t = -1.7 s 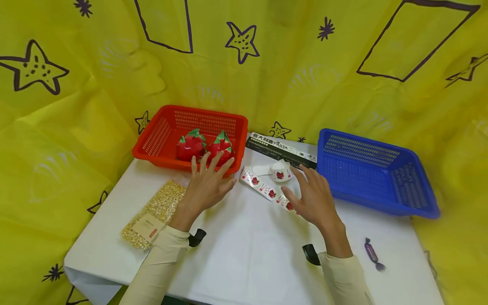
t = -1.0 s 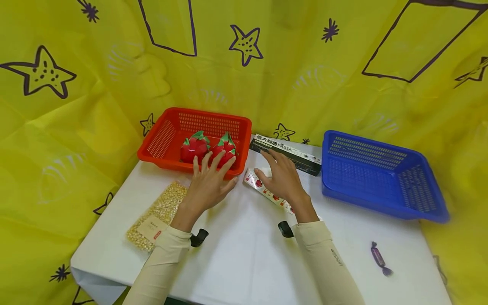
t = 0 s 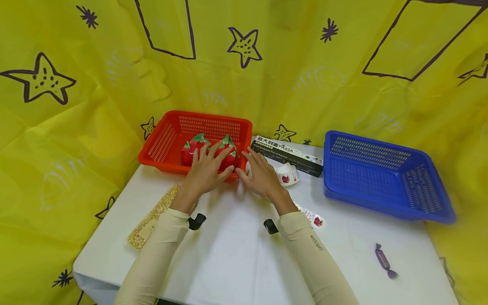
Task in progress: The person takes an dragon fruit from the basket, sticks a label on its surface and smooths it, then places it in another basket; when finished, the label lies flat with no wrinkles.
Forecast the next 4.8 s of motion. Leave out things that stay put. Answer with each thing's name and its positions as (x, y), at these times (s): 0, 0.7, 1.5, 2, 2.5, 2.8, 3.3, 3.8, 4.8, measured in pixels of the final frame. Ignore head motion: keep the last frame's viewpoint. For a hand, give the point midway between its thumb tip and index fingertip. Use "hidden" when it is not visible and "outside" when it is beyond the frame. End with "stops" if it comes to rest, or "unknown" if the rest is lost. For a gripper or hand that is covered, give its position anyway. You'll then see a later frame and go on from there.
red dragon fruit with green tips: (226, 153) (227, 152) (228, 154) (228, 154) (229, 144) (236, 148) (238, 189) (240, 208) (250, 206)
left hand: (236, 158) (240, 150) (240, 153) (240, 154) (243, 144) (249, 153) (249, 194) (252, 212) (261, 204)

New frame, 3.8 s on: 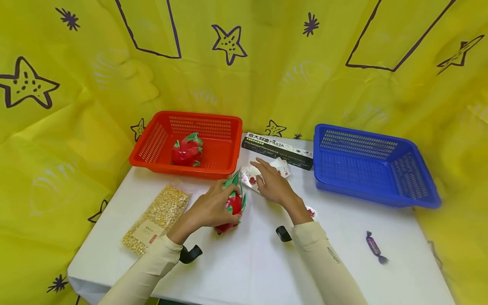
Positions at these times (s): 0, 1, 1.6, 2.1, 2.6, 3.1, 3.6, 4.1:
red dragon fruit with green tips: (231, 204) (241, 202) (247, 203) (252, 201) (257, 199) (256, 199) (255, 200) (252, 200)
white dragon fruit label sticker: (311, 212) (311, 212) (300, 205) (298, 206) (297, 207) (300, 202) (258, 203) (241, 201)
white strip roll of fruit labels: (254, 177) (254, 177) (262, 180) (264, 178) (267, 179) (267, 178) (258, 170) (258, 170)
left hand: (243, 208) (253, 200) (255, 201) (259, 200) (264, 197) (263, 199) (259, 203) (255, 198)
right hand: (258, 170) (299, 203) (303, 206) (304, 203) (305, 210) (305, 206) (267, 197) (255, 197)

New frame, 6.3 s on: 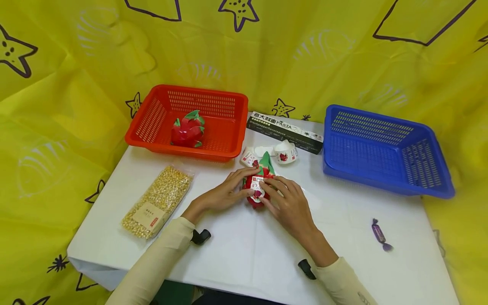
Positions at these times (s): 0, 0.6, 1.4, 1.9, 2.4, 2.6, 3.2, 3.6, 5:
red dragon fruit with green tips: (258, 186) (258, 186) (259, 185) (259, 185) (260, 186) (260, 184) (259, 182) (264, 178) (347, 147)
white dragon fruit label sticker: (257, 190) (256, 190) (257, 189) (257, 190) (258, 188) (258, 187) (259, 186) (266, 183) (349, 147)
left hand: (260, 182) (259, 181) (260, 181) (261, 175) (261, 180) (258, 178) (242, 193) stops
right hand: (265, 193) (264, 191) (265, 187) (267, 189) (262, 185) (259, 181) (258, 180) (262, 176) (348, 145)

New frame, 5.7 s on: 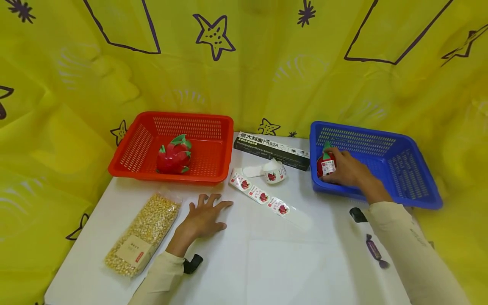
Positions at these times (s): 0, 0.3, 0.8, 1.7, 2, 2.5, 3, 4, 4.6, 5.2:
white dragon fruit label sticker: (329, 167) (332, 166) (339, 167) (329, 166) (331, 167) (331, 167) (332, 167) (333, 171) stops
right hand: (328, 164) (331, 162) (334, 163) (326, 164) (329, 161) (334, 159) (332, 162) (272, 172) (231, 164) (221, 165)

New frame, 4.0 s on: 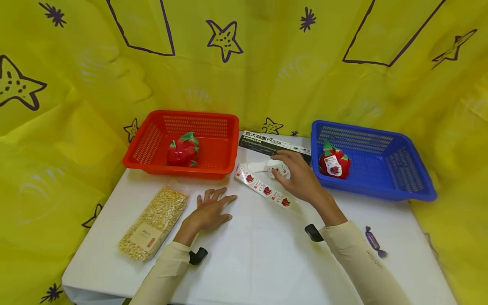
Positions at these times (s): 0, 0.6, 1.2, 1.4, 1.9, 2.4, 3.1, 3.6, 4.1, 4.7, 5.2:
red dragon fruit with green tips: (183, 151) (183, 151) (183, 151) (183, 151) (183, 151) (185, 150) (186, 151) (186, 151) (191, 145) (213, 151) (238, 194)
right hand: (276, 166) (237, 159) (228, 159) stops

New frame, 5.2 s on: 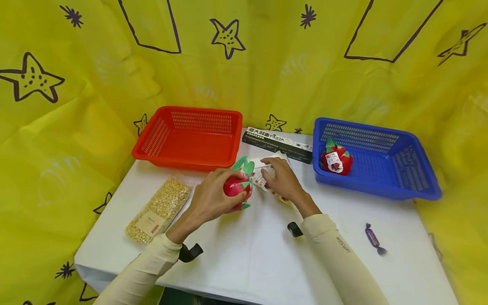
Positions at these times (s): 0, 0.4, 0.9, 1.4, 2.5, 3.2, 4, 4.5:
red dragon fruit with green tips: (237, 186) (244, 192) (249, 194) (252, 190) (251, 188) (251, 189) (250, 188) (253, 185)
white dragon fruit label sticker: hidden (281, 195) (279, 192) (278, 192) (283, 184) (261, 192) (255, 196) (256, 197)
white strip roll of fruit labels: (260, 174) (260, 174) (262, 170) (264, 170) (266, 172) (264, 163) stops
left hand: (247, 186) (255, 190) (258, 194) (260, 192) (256, 194) (257, 195) (257, 191) (259, 184)
right hand: (264, 166) (281, 182) (281, 190) (283, 192) (290, 182) (275, 190) (266, 192) (266, 195)

